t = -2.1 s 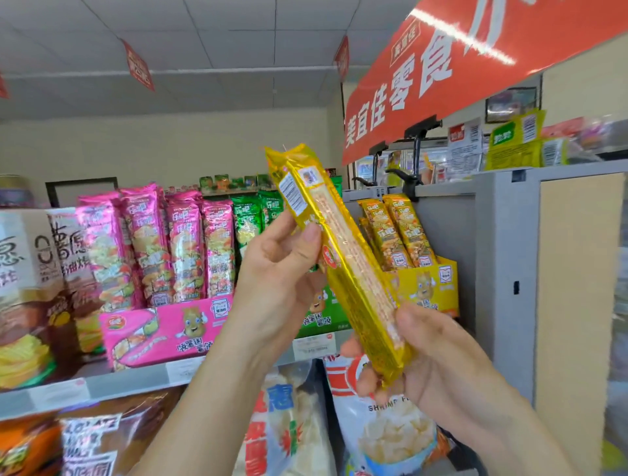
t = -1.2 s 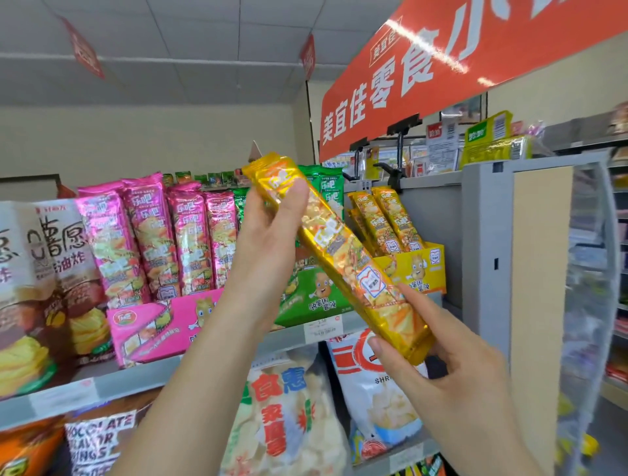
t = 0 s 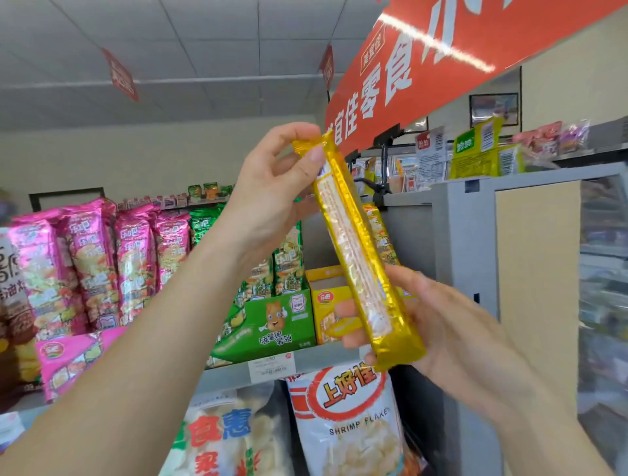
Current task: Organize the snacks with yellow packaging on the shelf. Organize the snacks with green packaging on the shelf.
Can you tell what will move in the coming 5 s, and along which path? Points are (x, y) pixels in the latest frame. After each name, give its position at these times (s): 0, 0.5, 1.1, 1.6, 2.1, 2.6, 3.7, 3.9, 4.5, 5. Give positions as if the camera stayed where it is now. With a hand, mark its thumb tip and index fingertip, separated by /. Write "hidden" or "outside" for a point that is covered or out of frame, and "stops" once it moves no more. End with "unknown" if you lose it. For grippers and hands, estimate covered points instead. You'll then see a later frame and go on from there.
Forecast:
yellow snack pack: (357, 255) (344, 194) (321, 254) (320, 266) stops
green snack pack: hidden hidden (287, 244) (287, 244) (287, 247) (336, 156) (237, 344) (204, 329) (206, 318) (166, 305)
left hand: (322, 151)/(322, 137) (338, 270)/(342, 266) (327, 287)/(333, 291) (276, 268)/(281, 250) (266, 260)/(239, 203) (261, 263)/(242, 215) (187, 237)/(199, 251) (133, 233)/(134, 236) (169, 245)/(173, 233) (199, 301)/(198, 275)
right hand: (408, 279)/(359, 265) (332, 222)/(353, 202) (327, 268)/(328, 261) (314, 250)/(304, 252) (270, 251)/(287, 241) (329, 145)/(334, 129) (218, 335)/(230, 282) (234, 379)/(221, 330) (225, 380)/(223, 338) (216, 371)/(221, 313)

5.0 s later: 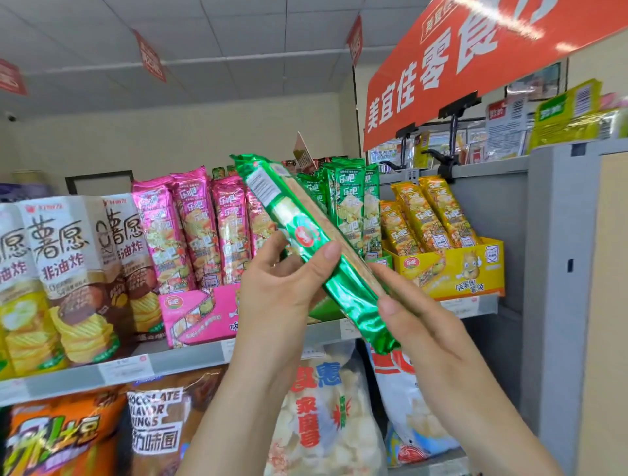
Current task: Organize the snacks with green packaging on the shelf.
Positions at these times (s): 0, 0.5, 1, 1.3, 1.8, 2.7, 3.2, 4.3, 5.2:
green snack pack: (316, 253) (330, 250) (313, 263) (306, 261) (379, 260) (453, 182) (434, 127) (339, 115) (410, 232)
left hand: (344, 251)/(323, 232) (362, 279)/(343, 241) (339, 261)/(335, 256) (330, 272)/(336, 261) (400, 257)/(374, 236) (377, 196)/(370, 154) (359, 152)/(363, 140) (352, 157)/(331, 121) (364, 216)/(321, 178)
right hand: (375, 309)/(363, 262) (350, 335)/(373, 267) (393, 336)/(371, 320) (393, 346)/(376, 329) (393, 349)/(392, 297) (443, 198)/(425, 180) (382, 184)/(400, 157) (339, 212)/(341, 175) (409, 227)/(435, 238)

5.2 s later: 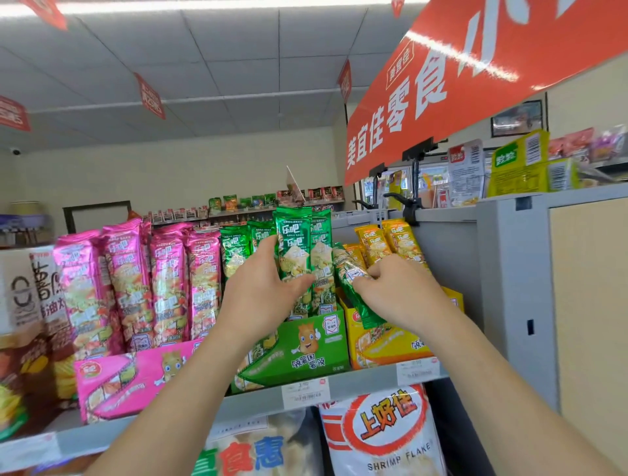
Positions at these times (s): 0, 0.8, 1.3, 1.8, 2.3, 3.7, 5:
green snack pack: (357, 287) (355, 294) (356, 296) (357, 299) stops
green snack pack: (294, 260) (284, 253) (260, 213) (286, 239) (267, 258) (284, 293) (358, 272)
left hand: (312, 268)/(270, 226) (292, 255)/(267, 226) (272, 215)/(268, 188) (323, 303)/(277, 221) (292, 265)/(297, 263) (247, 230)/(277, 225) (318, 226)/(304, 201)
right hand: (359, 279)/(384, 294) (352, 266)/(370, 286) (308, 269)/(285, 250) (331, 276)/(299, 280) (306, 312)/(300, 279) (304, 365)/(322, 316) (333, 267)/(342, 245)

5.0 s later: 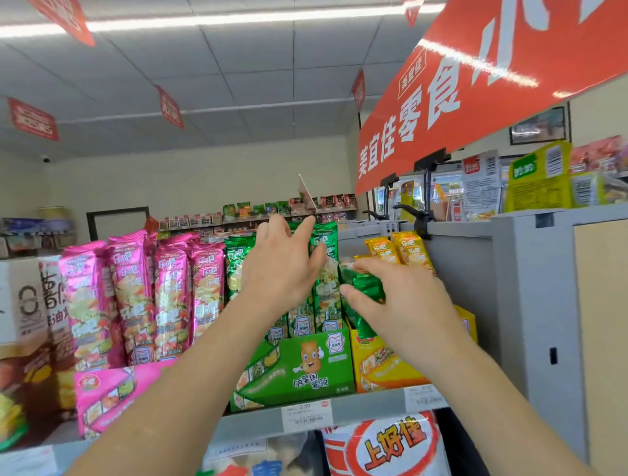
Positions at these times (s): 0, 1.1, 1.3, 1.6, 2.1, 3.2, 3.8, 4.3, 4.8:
green snack pack: (300, 285) (252, 232) (285, 296) (293, 309) (280, 324) (279, 304) (325, 242) (344, 222) (330, 245)
left hand: (323, 239)/(310, 213) (174, 183)/(155, 168) (220, 216)/(223, 189) (262, 243)/(257, 208) (255, 272)/(276, 246) (250, 265)/(280, 254) (328, 238)/(325, 205) (317, 279)/(310, 217) (309, 286)/(301, 214)
right hand: (337, 283)/(347, 260) (371, 280)/(356, 257) (327, 312)/(293, 312) (301, 354)/(279, 326) (303, 362)/(278, 342) (304, 370)/(307, 324) (325, 220)/(341, 159) (351, 183)/(350, 134) (329, 199)/(325, 161)

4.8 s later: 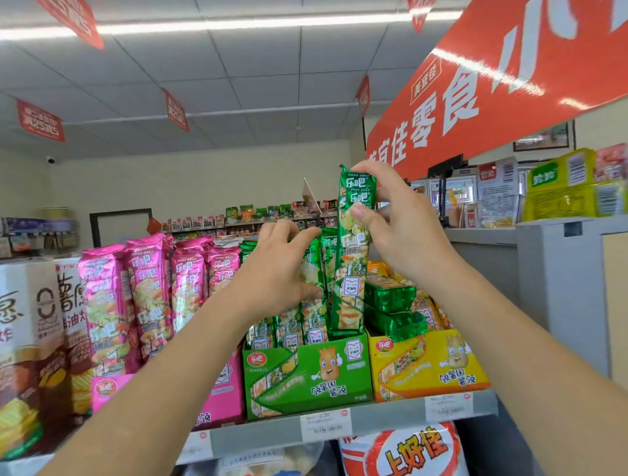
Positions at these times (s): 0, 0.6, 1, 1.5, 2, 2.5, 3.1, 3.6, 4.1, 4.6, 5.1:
green snack pack: (390, 293) (390, 293) (390, 293) (373, 292) (438, 315) stops
green snack pack: (351, 251) (353, 251) (346, 255) (336, 249) (356, 204) (391, 243) (398, 275) (389, 279) (393, 296) (378, 287) (383, 285)
green snack pack: hidden hidden hidden hidden (341, 283) (341, 283) (345, 274) (330, 188) (302, 228) (324, 391) (368, 391)
left hand: (325, 292)/(318, 219) (323, 288)/(326, 220) (357, 234)/(341, 185) (338, 226)/(318, 155) (352, 176)/(317, 121) (345, 260)/(331, 209) (344, 247)/(338, 214) (317, 156)/(301, 111) (273, 168)/(235, 125) (345, 283)/(374, 287) (352, 286)/(376, 278)
right hand: (350, 204)/(348, 166) (352, 214)/(352, 181) (343, 217)/(340, 167) (370, 302)/(364, 272) (348, 236)/(349, 215) (375, 234)/(384, 241) (371, 263)/(392, 269) (362, 269)/(374, 251) (368, 286)/(380, 256) (356, 274)/(361, 272) (382, 307)/(388, 264)

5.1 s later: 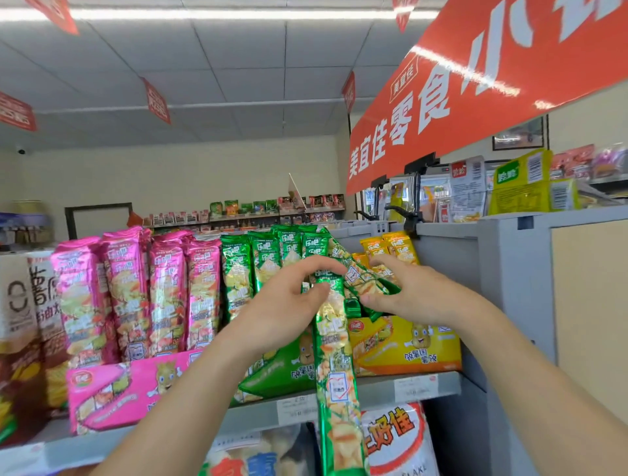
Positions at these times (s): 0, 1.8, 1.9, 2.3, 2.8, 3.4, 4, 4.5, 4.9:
green snack pack: (337, 373) (323, 347) (328, 344) (284, 345) (291, 359) (276, 367) (279, 380) (336, 389) (399, 213)
left hand: (328, 277)/(349, 269) (335, 319)/(296, 255) (336, 334)/(300, 265) (304, 330)/(307, 301) (291, 332)/(309, 301) (263, 320)/(265, 280) (279, 323)/(270, 282) (328, 312)/(288, 249) (316, 241)/(317, 217)

